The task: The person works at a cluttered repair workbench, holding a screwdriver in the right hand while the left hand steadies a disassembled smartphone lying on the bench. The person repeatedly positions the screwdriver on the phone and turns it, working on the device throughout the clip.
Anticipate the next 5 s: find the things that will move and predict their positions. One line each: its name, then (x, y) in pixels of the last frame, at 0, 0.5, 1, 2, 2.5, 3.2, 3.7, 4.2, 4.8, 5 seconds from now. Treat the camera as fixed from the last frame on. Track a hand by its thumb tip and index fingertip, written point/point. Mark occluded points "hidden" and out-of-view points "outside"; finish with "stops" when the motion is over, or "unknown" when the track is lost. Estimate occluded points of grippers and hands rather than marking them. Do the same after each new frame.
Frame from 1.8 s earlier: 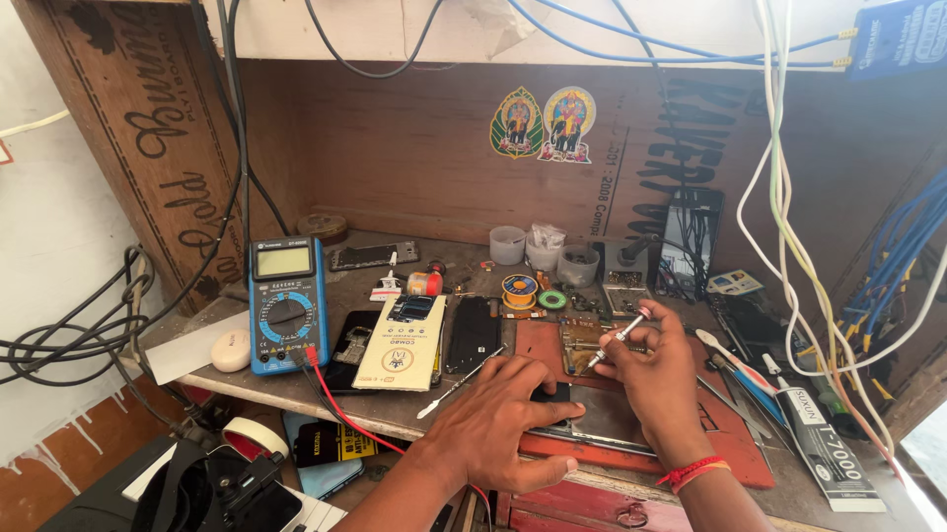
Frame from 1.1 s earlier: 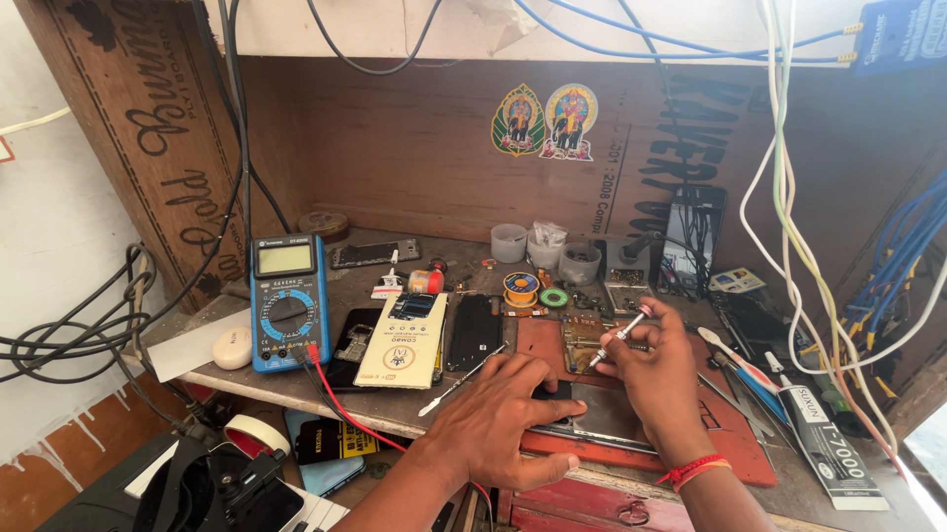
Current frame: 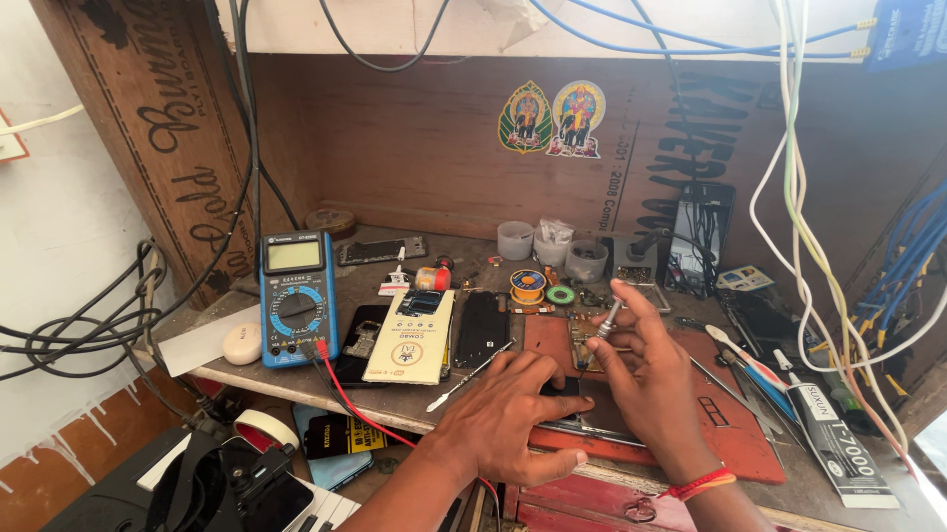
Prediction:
silver precision screwdriver: (601, 334) (585, 327) (588, 326) (577, 332) (584, 334) (584, 330) (580, 330) (580, 331) (584, 332) (576, 331)
right hand: (595, 346)/(617, 282) (582, 338)/(582, 278) (583, 340)/(586, 276) (572, 345)/(567, 279) (576, 347)/(579, 286) (577, 343)/(583, 281) (579, 341)/(571, 281) (573, 344)/(575, 281) (575, 344)/(579, 283) (571, 343)/(566, 286)

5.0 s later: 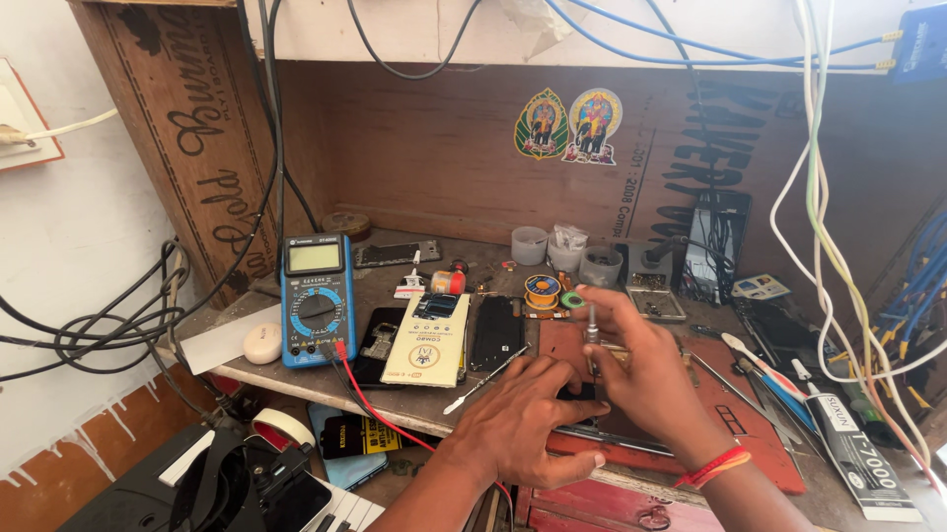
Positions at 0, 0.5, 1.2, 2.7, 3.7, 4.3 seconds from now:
right hand: (587, 349)/(582, 292) (591, 352)/(587, 293) (586, 344)/(584, 293) (600, 340)/(605, 291) (587, 349)/(593, 294) (590, 348)/(589, 293)

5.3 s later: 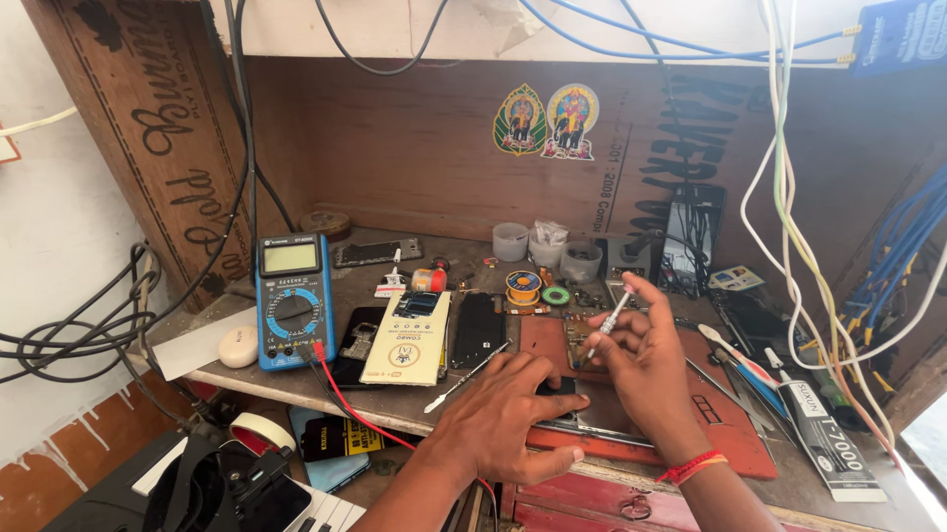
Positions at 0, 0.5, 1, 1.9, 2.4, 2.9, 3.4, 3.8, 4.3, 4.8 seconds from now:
silver precision screwdriver: (605, 328) (611, 324) (698, 331) (684, 339) stops
left hand: (572, 461)/(578, 405) (571, 459)/(579, 402) (567, 463)/(572, 379) (566, 466)/(577, 386) (565, 460)/(553, 383) (568, 456)/(549, 386) (567, 457)/(553, 379) (567, 459)/(567, 376) (564, 465)/(570, 385) (565, 462)/(569, 390)
right hand: (597, 339)/(624, 279) (602, 333)/(636, 272) (683, 345)/(727, 285) (671, 347)/(700, 292) (663, 352)/(688, 288) (652, 359)/(687, 292) (665, 357)/(694, 287) (660, 359)/(693, 290) (664, 364)/(688, 291) (673, 358)/(695, 288)

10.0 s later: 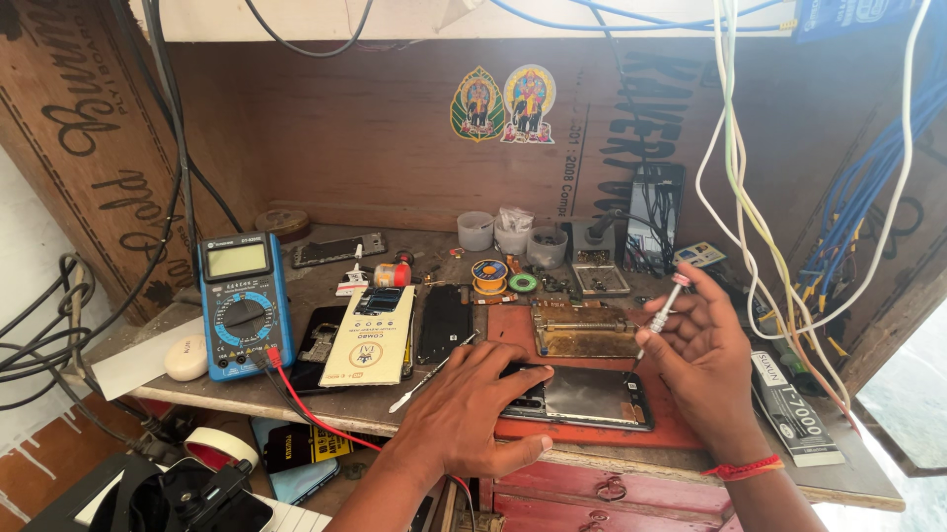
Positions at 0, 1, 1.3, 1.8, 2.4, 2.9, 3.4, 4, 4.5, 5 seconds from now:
silver precision screwdriver: (658, 321) (653, 326) (652, 326) (653, 326) (650, 327) (658, 327) (645, 309) (575, 310) (572, 311) (553, 314)
right hand: (642, 336)/(677, 266) (635, 341)/(668, 271) (634, 343)/(664, 271) (633, 342)/(666, 271) (627, 343)/(658, 273) (633, 337)/(665, 275) (634, 323)/(673, 255) (566, 322)/(594, 261) (563, 325)/(586, 264) (549, 335)/(554, 262)

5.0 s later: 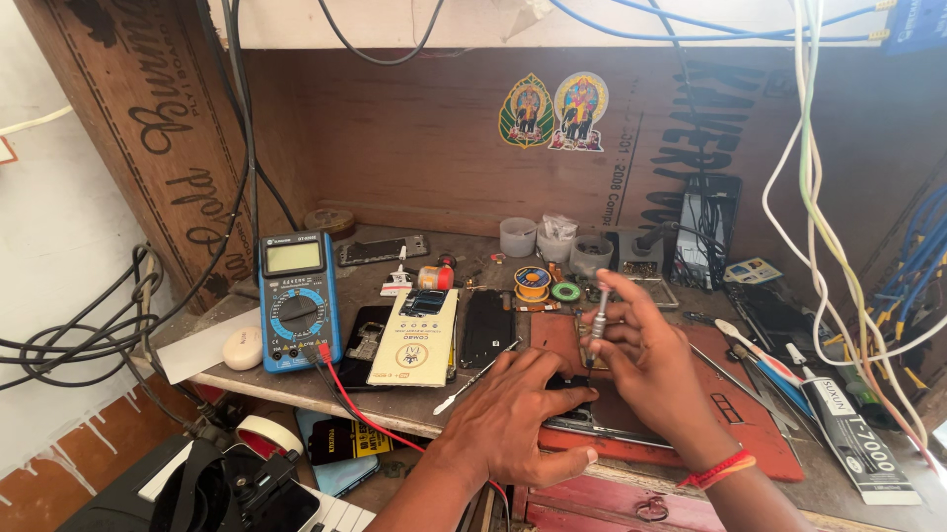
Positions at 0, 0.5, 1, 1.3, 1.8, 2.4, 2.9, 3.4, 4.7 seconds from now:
right hand: (592, 346)/(600, 271) (581, 345)/(577, 277) (589, 343)/(580, 280) (587, 346)/(580, 284) (584, 343)/(597, 281) (587, 337)/(588, 281) (589, 340)/(610, 281) (588, 334)/(589, 283) (595, 348)/(605, 277)

